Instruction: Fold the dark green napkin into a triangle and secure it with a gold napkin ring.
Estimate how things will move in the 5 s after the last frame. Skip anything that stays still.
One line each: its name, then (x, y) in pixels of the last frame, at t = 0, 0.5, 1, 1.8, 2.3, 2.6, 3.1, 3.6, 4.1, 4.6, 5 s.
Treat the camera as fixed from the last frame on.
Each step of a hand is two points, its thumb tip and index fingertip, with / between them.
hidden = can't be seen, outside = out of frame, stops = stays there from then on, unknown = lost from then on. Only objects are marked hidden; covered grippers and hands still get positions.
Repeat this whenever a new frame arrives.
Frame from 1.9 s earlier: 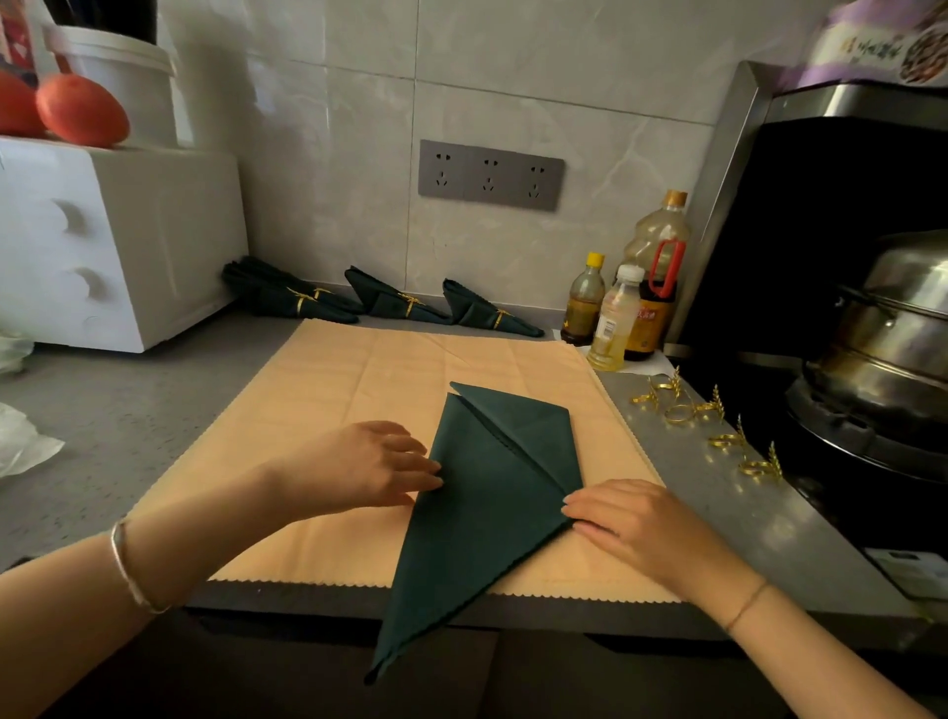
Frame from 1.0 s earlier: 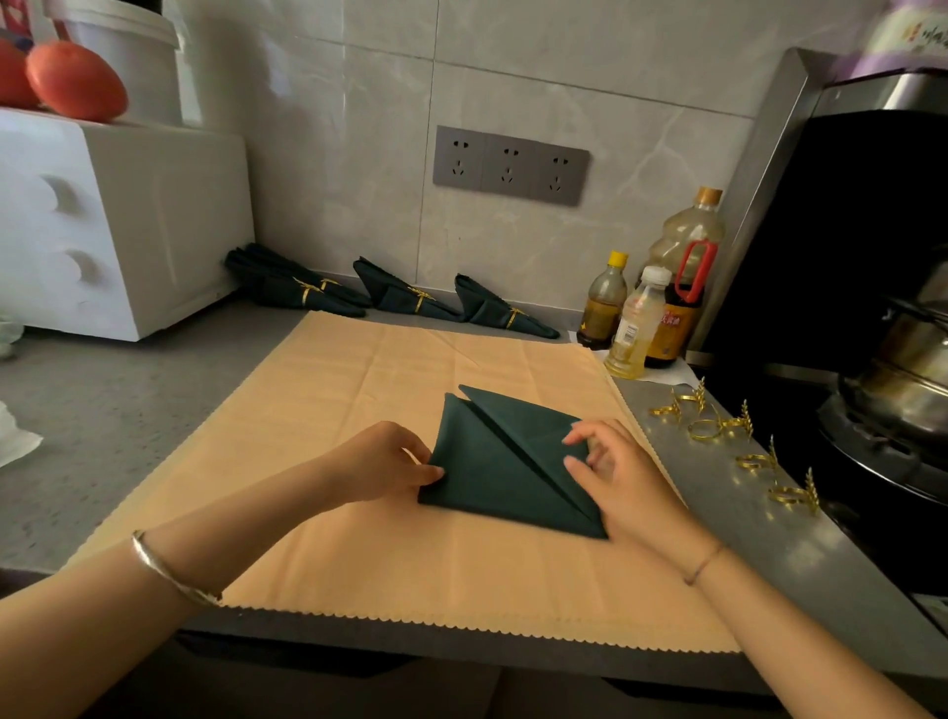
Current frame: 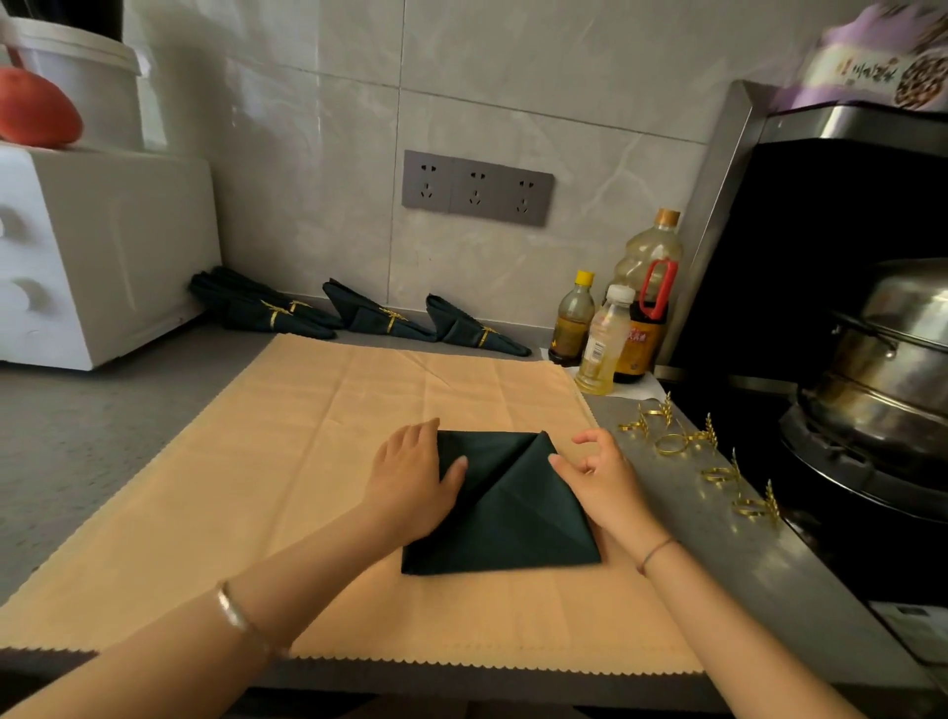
dark green napkin: (501, 504) (497, 501) (492, 508) (500, 502) (491, 481) (488, 480) (482, 480) (476, 491) (533, 523) (537, 523) (543, 524)
left hand: (463, 450)/(436, 409) (476, 501)/(455, 455) (470, 500)/(473, 455) (472, 507)/(491, 469) (497, 515)/(496, 476) (488, 511)/(494, 474) (474, 505)/(488, 477) (442, 429)/(435, 431) (496, 485)/(483, 424) (523, 490)/(527, 452) (522, 492)/(526, 454)
right hand: (547, 453)/(568, 439) (540, 444)/(532, 424) (504, 461)/(502, 430) (542, 568)/(514, 511) (555, 499)/(546, 497) (539, 478)/(542, 488) (523, 480)/(540, 491) (524, 477)/(546, 476) (529, 464)/(546, 450) (543, 463)/(536, 450) (616, 545)/(577, 526)

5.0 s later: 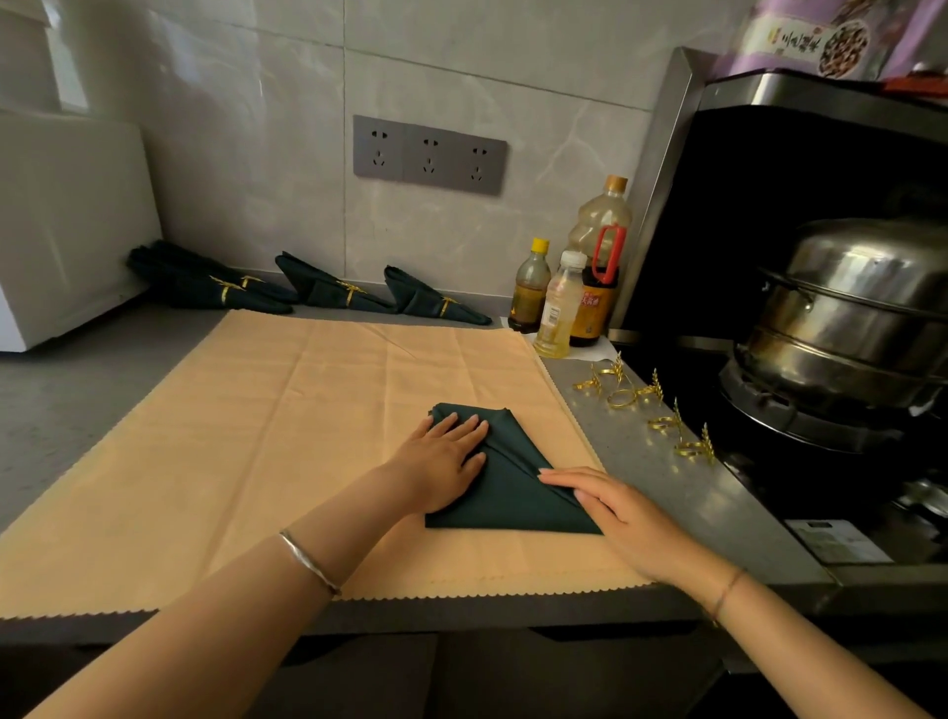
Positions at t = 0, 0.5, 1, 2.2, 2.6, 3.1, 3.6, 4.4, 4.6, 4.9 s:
dark green napkin: (505, 477) (499, 477) (491, 472) (491, 453) (487, 446) (510, 414) (460, 463) (465, 465) (457, 456) (462, 443)
left hand: (485, 450)/(488, 416) (481, 460)/(483, 411) (448, 523)/(460, 468) (467, 446)/(488, 424) (466, 441)/(487, 424) (479, 425)/(464, 335) (455, 503)/(460, 437) (444, 502)/(464, 464) (429, 451)/(403, 453) (449, 413)/(419, 410)
right hand: (571, 490)/(535, 475) (538, 532)/(530, 492) (523, 522)/(534, 502) (505, 488)/(491, 432) (510, 456)/(486, 424) (517, 421)/(509, 415) (469, 459)/(465, 473) (507, 496)/(485, 478) (507, 476)/(497, 461) (500, 459)/(506, 449)

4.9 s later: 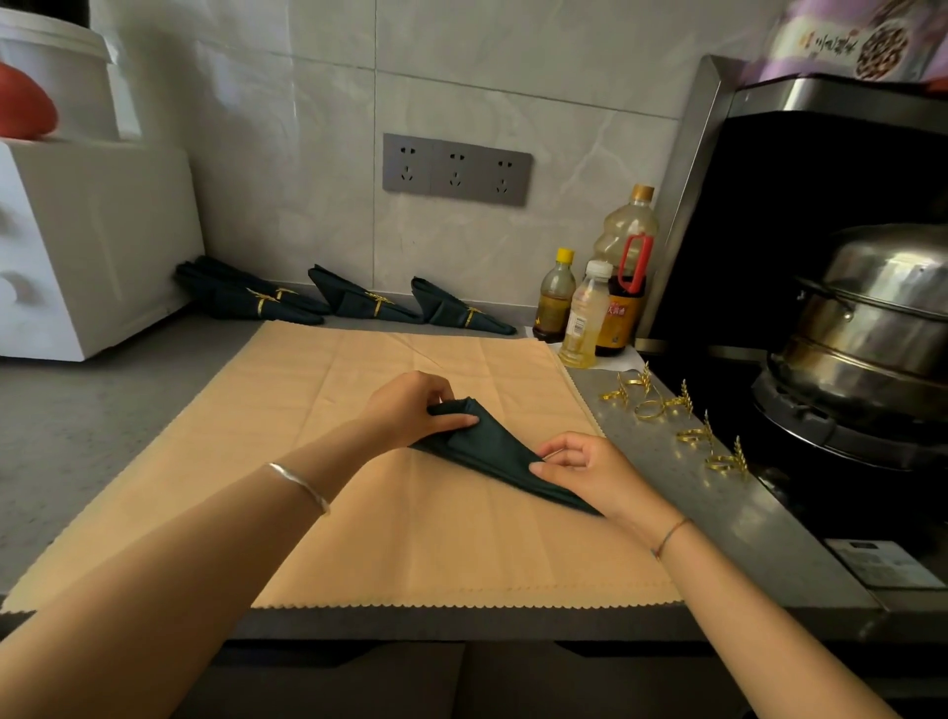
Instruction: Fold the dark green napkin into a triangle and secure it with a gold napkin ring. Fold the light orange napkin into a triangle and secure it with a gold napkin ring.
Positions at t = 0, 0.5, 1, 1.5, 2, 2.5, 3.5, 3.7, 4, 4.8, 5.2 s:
dark green napkin: (489, 449) (509, 457) (529, 455) (566, 441) (542, 441) (497, 451) (474, 447) (454, 439) (437, 418) (356, 291) (345, 304)
gold leaf napkin ring: (726, 463) (726, 463) (726, 463) (729, 462) (669, 459) (540, 446) (483, 443) (483, 443) (479, 419) (385, 298) (371, 308)
left hand: (476, 418)/(446, 416) (508, 441)/(511, 411) (529, 458)/(541, 435) (574, 441)/(571, 420) (552, 436)/(550, 416) (524, 442)/(517, 411) (471, 458)/(476, 409) (434, 442)/(441, 392) (402, 322)/(410, 335) (327, 348)/(313, 329) (324, 346)/(310, 329)
right hand: (527, 465)/(532, 455) (522, 464)/(539, 449) (543, 446)/(547, 461) (699, 461)/(738, 431) (647, 475)/(654, 430) (527, 472)/(530, 424) (521, 468)/(513, 455) (485, 471)/(487, 426) (470, 442)/(467, 415) (378, 305)/(386, 295) (359, 317)/(371, 306)

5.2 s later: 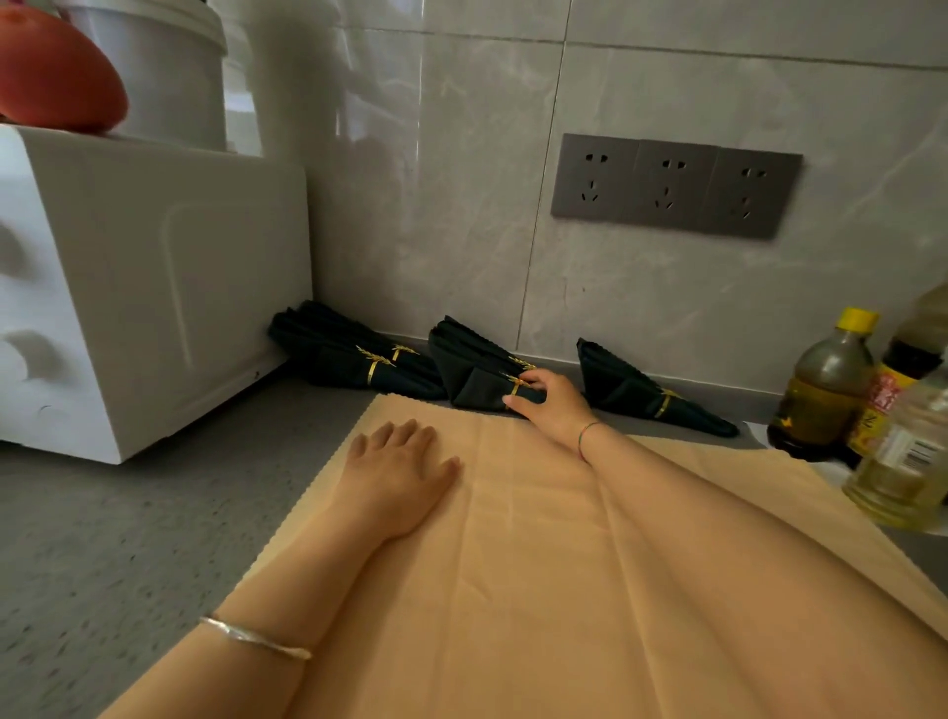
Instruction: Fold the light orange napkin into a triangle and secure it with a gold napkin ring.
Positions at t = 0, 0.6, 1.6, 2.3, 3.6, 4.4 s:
dark green napkin: (481, 378) (506, 392) stops
light orange napkin: (526, 571) (526, 571) outside (647, 681) (608, 653) (613, 638)
left hand: (456, 452)/(434, 416) (496, 504)/(474, 456) unknown
right hand: (500, 397)/(514, 379) (646, 527)/(644, 483) unknown

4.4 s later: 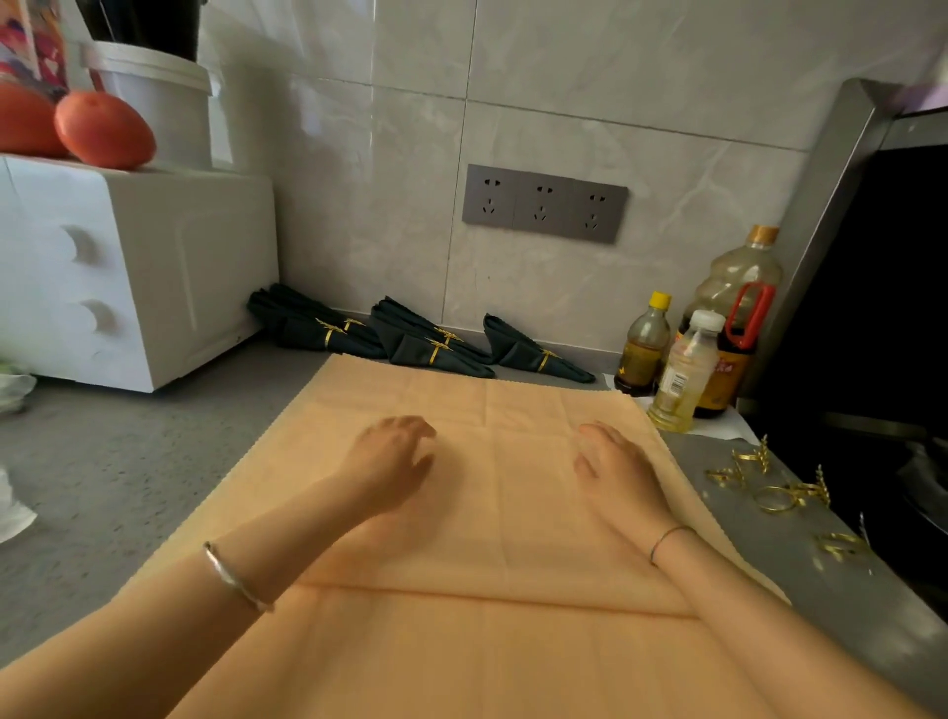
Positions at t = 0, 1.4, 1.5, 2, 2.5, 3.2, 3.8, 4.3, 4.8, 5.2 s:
light orange napkin: (492, 507) (504, 506) (506, 516) (504, 511) (515, 541) (505, 529) (492, 531) (504, 546) (517, 553) (517, 546)
left hand: (433, 446)/(436, 419) (380, 517)/(371, 469) (411, 545)/(406, 493) (418, 579)/(449, 536) (415, 538)/(418, 506) (363, 503)/(352, 458) (326, 456)/(288, 409) (365, 535)/(361, 479) (398, 580)/(383, 509) (395, 513)/(400, 472)
right hand: (579, 452)/(578, 430) (676, 550)/(686, 512) (671, 567)/(663, 523) (666, 595)/(625, 563) (672, 655)/(646, 626) (456, 436)/(480, 427) (335, 430)/(336, 427) (456, 543)/(431, 528) (489, 612)/(454, 582) (479, 641)/(451, 594)

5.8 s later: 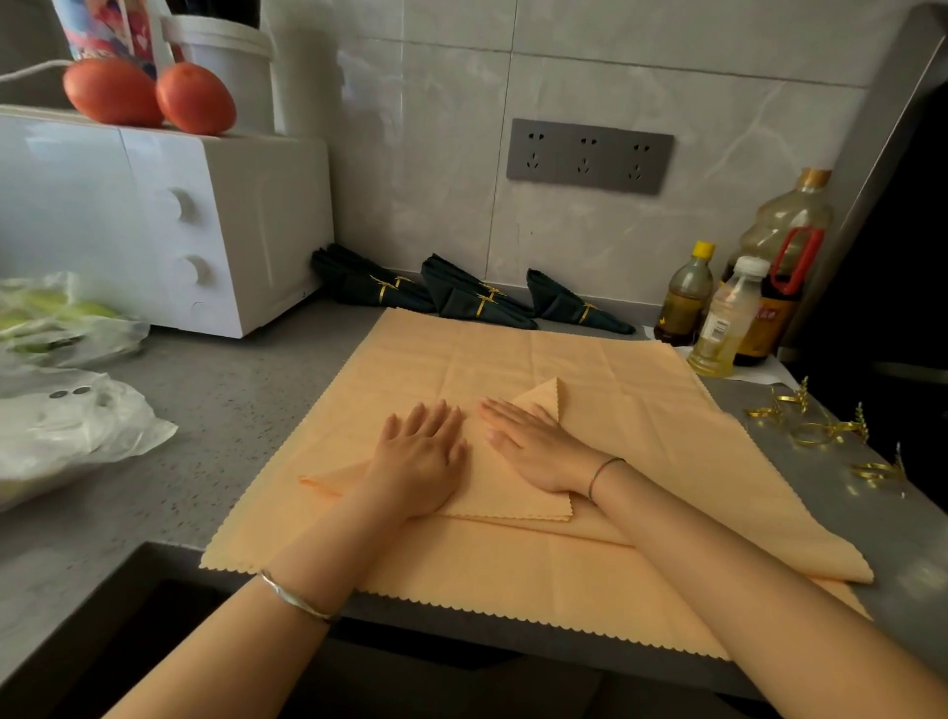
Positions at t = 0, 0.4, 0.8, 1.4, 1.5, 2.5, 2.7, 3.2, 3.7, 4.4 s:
light orange napkin: (570, 465) (563, 465) (564, 469) (571, 462) (569, 460) (561, 475) (559, 476) (550, 468) (562, 471) (571, 475)
left hand: (466, 435)/(461, 400) (463, 435)/(457, 400) (523, 433)/(501, 392) (542, 437)/(512, 397) (542, 437)/(512, 397) (576, 447)/(571, 408) (574, 449)/(568, 412) (573, 447)/(560, 408) (576, 448)/(566, 411) (602, 571)/(607, 504)
right hand: (490, 429)/(476, 401) (550, 399)/(543, 379) (610, 411)/(615, 390) (717, 419)/(731, 413) (727, 411)/(740, 410) (599, 529)/(588, 534) (596, 464)/(592, 473) (595, 434)/(582, 403) (797, 544)/(745, 478) (727, 548)/(673, 501)

